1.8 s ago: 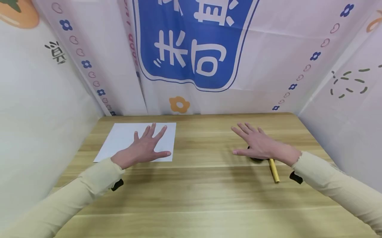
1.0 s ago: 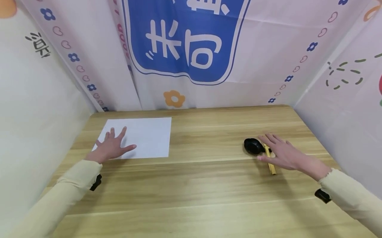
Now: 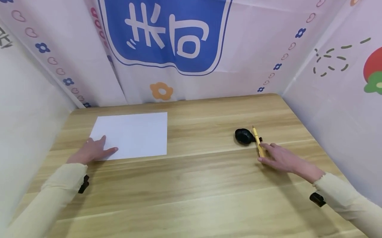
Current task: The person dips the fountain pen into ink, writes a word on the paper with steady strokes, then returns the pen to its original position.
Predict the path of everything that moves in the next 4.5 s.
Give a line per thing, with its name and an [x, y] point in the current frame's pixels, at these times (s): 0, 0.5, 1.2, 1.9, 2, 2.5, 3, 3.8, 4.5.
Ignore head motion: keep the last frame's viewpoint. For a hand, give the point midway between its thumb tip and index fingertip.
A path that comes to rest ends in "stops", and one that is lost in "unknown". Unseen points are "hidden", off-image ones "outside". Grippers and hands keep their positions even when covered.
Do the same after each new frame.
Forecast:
white sheet of paper: [130, 136] [151, 140] [166, 141] [171, 141] stops
left hand: [106, 142] [128, 146] [145, 150] [151, 157] stops
right hand: [253, 151] [257, 152] [257, 154] [257, 157] [257, 157] [259, 157] [260, 157] [263, 154] [269, 150]

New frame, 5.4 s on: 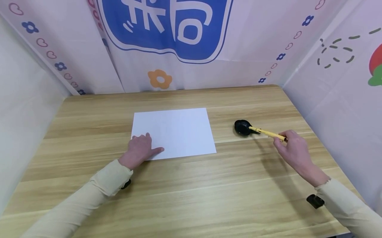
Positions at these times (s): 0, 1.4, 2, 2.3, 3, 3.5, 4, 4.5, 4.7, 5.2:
yellow fountain pen: [266, 133] [256, 118] [254, 116] [253, 116] [254, 116] [253, 115] [252, 116] stops
right hand: [271, 138] [259, 115] [255, 111] [253, 110] [244, 116] [242, 119] [240, 120] stops

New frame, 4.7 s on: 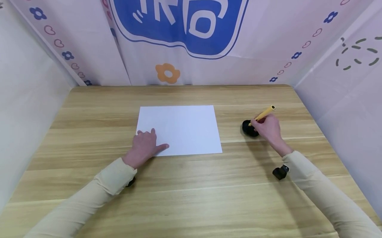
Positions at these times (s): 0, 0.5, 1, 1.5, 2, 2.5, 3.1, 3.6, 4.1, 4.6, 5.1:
yellow fountain pen: [260, 117] [261, 118] [264, 117] [266, 116] [269, 116] [268, 115] [220, 103] [169, 101] [155, 105] [155, 105] [163, 105]
left hand: [154, 138] [154, 139] [154, 140] [154, 142] stops
right hand: [248, 121] [248, 121] [250, 122] [250, 120] [252, 120] [251, 119] [206, 109] [157, 107] [144, 110] [144, 112] [152, 111]

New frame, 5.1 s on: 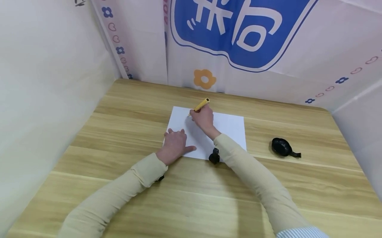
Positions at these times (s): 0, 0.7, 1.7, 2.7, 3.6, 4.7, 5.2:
yellow fountain pen: [199, 108] [212, 110] [237, 114] [252, 118] [216, 105] [217, 107] [218, 113]
right hand: [188, 112] [200, 114] [224, 117] [238, 120] [205, 109] [205, 111] [205, 117]

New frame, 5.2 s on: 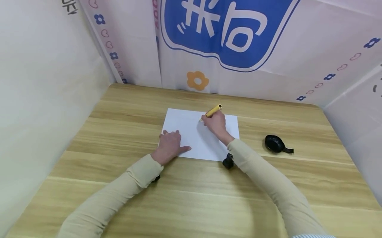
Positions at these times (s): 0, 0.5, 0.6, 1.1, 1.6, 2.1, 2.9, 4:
yellow fountain pen: [211, 113] [208, 121] [207, 122] [204, 128] [202, 132] [198, 136] [210, 109] [215, 114]
right hand: [198, 118] [196, 124] [195, 126] [191, 132] [188, 136] [185, 140] [199, 113] [203, 118]

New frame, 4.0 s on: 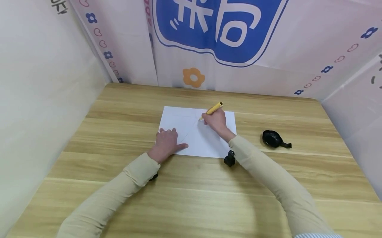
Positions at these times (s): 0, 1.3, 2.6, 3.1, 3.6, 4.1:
yellow fountain pen: [211, 111] [222, 121] [238, 131] [244, 134] [245, 133] [250, 131]
right hand: [199, 115] [208, 124] [222, 133] [227, 137] [229, 136] [234, 131]

